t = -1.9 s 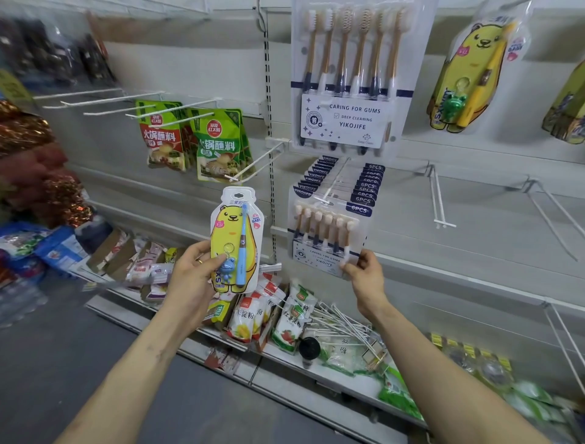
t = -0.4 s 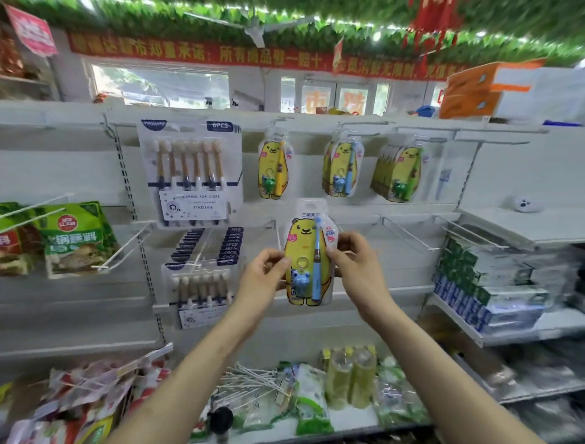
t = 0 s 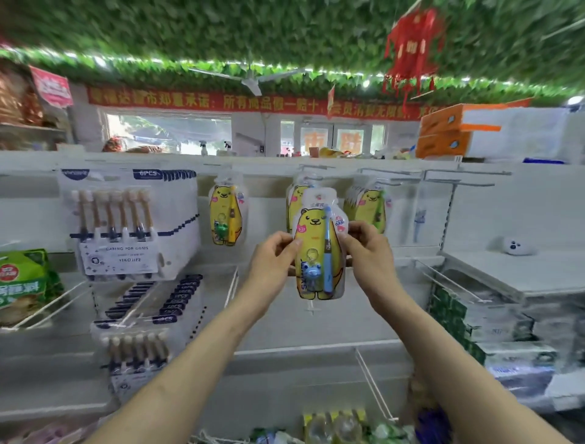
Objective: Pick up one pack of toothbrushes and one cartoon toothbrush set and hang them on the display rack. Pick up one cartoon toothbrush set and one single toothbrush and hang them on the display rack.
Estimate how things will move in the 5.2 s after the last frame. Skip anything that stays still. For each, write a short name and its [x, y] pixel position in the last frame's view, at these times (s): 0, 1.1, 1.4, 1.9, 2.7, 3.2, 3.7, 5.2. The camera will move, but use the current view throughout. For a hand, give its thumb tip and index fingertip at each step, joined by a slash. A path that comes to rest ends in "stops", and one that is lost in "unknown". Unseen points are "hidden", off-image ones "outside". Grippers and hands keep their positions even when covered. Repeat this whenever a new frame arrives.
yellow bear set with blue toothbrush: [318, 245] [315, 212] [312, 209] [310, 209] hidden hidden hidden hidden
left hand: [297, 239]/[302, 245] [300, 206]/[301, 214] [296, 208]/[294, 211] [373, 270]/[367, 258] outside outside unknown
right hand: [342, 230]/[337, 229] [333, 203]/[330, 207] [330, 205]/[329, 209] [378, 267]/[379, 257] outside unknown

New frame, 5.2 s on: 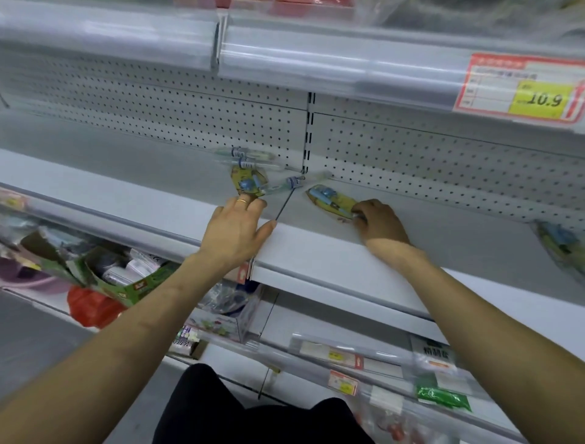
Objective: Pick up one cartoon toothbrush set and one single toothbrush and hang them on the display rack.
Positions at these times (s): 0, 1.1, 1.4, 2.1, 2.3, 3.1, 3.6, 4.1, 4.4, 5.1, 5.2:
yellow bear set with blue toothbrush: [334, 201] [289, 231] [267, 217] [214, 199] [218, 198] [210, 218] [66, 443] hidden hidden hidden hidden
single toothbrush in clear case: [292, 183] [292, 183] [292, 183] [291, 180] [297, 182] [282, 219] [202, 325] hidden hidden hidden hidden
left hand: [271, 222]/[260, 207] [290, 226]/[281, 214] [263, 213]/[258, 208] [206, 193]/[202, 193] [208, 194]/[205, 193] [201, 222]/[195, 218] outside unknown
right hand: [358, 216]/[355, 213] [323, 225]/[313, 216] [323, 210]/[310, 194] [276, 190]/[278, 192] [293, 204]/[285, 206] [284, 236]/[285, 216] [222, 368]/[200, 317] unknown

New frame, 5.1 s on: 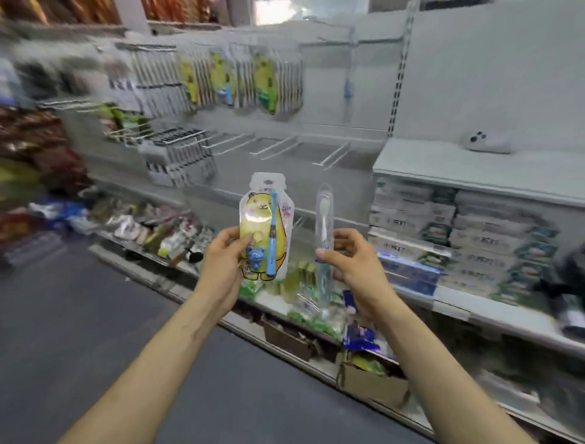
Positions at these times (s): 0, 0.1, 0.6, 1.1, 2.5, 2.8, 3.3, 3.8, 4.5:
yellow bear set with blue toothbrush: [265, 229] [225, 219] [135, 170] [172, 121] [198, 81] [215, 80] [225, 80] stops
single toothbrush in clear case: [324, 247] [283, 237] [186, 171] [206, 135] [217, 144] [220, 138] [225, 131] [275, 109] [310, 90]
left hand: [250, 240]/[254, 235] [210, 230]/[214, 224] [122, 176]/[128, 173] [160, 125]/[163, 123] [184, 79]/[187, 78] [203, 81]/[206, 82] [210, 93]/[206, 87] [262, 121]/[267, 103] [301, 104]/[306, 86]
right hand: [317, 249]/[326, 235] [277, 236]/[285, 223] [179, 172]/[188, 166] [199, 136]/[206, 130] [213, 145]/[214, 134] [213, 138]/[218, 131] [217, 130]/[224, 124] [267, 104]/[273, 99] [309, 84]/[309, 79]

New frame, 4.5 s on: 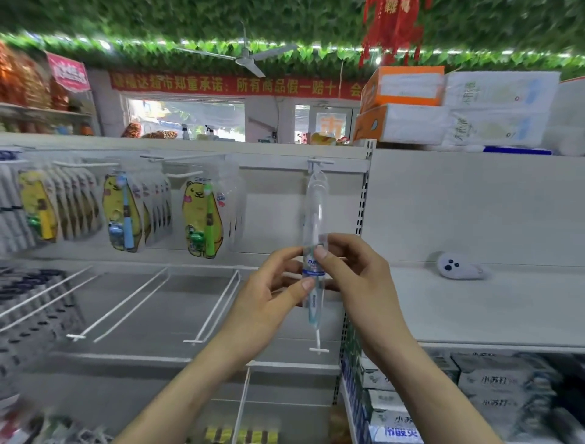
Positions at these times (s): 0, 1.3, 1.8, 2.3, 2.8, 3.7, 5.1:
single toothbrush in clear case: [315, 252] [309, 220] [309, 224] [309, 224] hidden hidden hidden
left hand: [312, 279]/[315, 249] [306, 228]/[305, 223] [303, 241]/[304, 235] [576, 350]/[564, 302] unknown
right hand: [323, 248]/[318, 240] [310, 217]/[314, 220] [333, 243]/[335, 236] outside unknown

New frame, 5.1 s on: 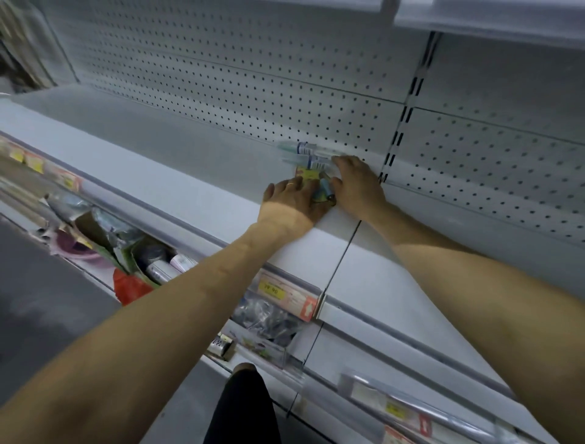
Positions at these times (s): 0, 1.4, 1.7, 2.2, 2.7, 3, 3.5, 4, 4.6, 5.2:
yellow bear set with blue toothbrush: [315, 184] [292, 199] [291, 199] [302, 204] [301, 215] [302, 215] [301, 216] [291, 216] [74, 421] hidden
single toothbrush in clear case: [316, 164] [364, 190] [371, 200] [373, 206] [381, 217] [387, 219] [396, 229] [423, 226] [319, 379] hidden
left hand: [329, 201]/[314, 185] [290, 221]/[267, 207] [290, 220]/[264, 207] [289, 223]/[264, 209] [295, 244]/[253, 227] [297, 247]/[251, 225] [279, 231]/[275, 229] [264, 244]/[267, 233] outside/[110, 431] unknown
right hand: [335, 178]/[337, 159] [400, 206]/[405, 190] [410, 216]/[413, 200] [413, 226]/[419, 209] [421, 244]/[427, 224] [430, 249]/[437, 229] [436, 244]/[441, 229] [463, 222]/[467, 220] [325, 332]/[322, 300] unknown

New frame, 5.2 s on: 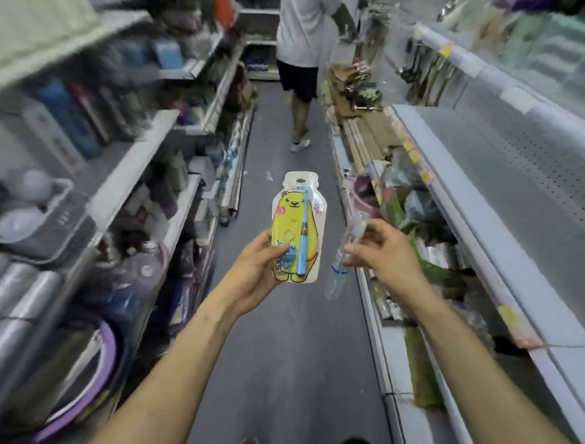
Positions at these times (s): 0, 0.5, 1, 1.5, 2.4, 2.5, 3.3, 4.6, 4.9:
yellow bear set with blue toothbrush: [298, 229] outside hidden hidden hidden hidden hidden hidden hidden
single toothbrush in clear case: [345, 256] [146, 374] hidden hidden hidden hidden hidden hidden hidden
left hand: [289, 249]/[294, 236] outside unknown
right hand: [346, 250]/[350, 231] [124, 400]/[107, 375] unknown

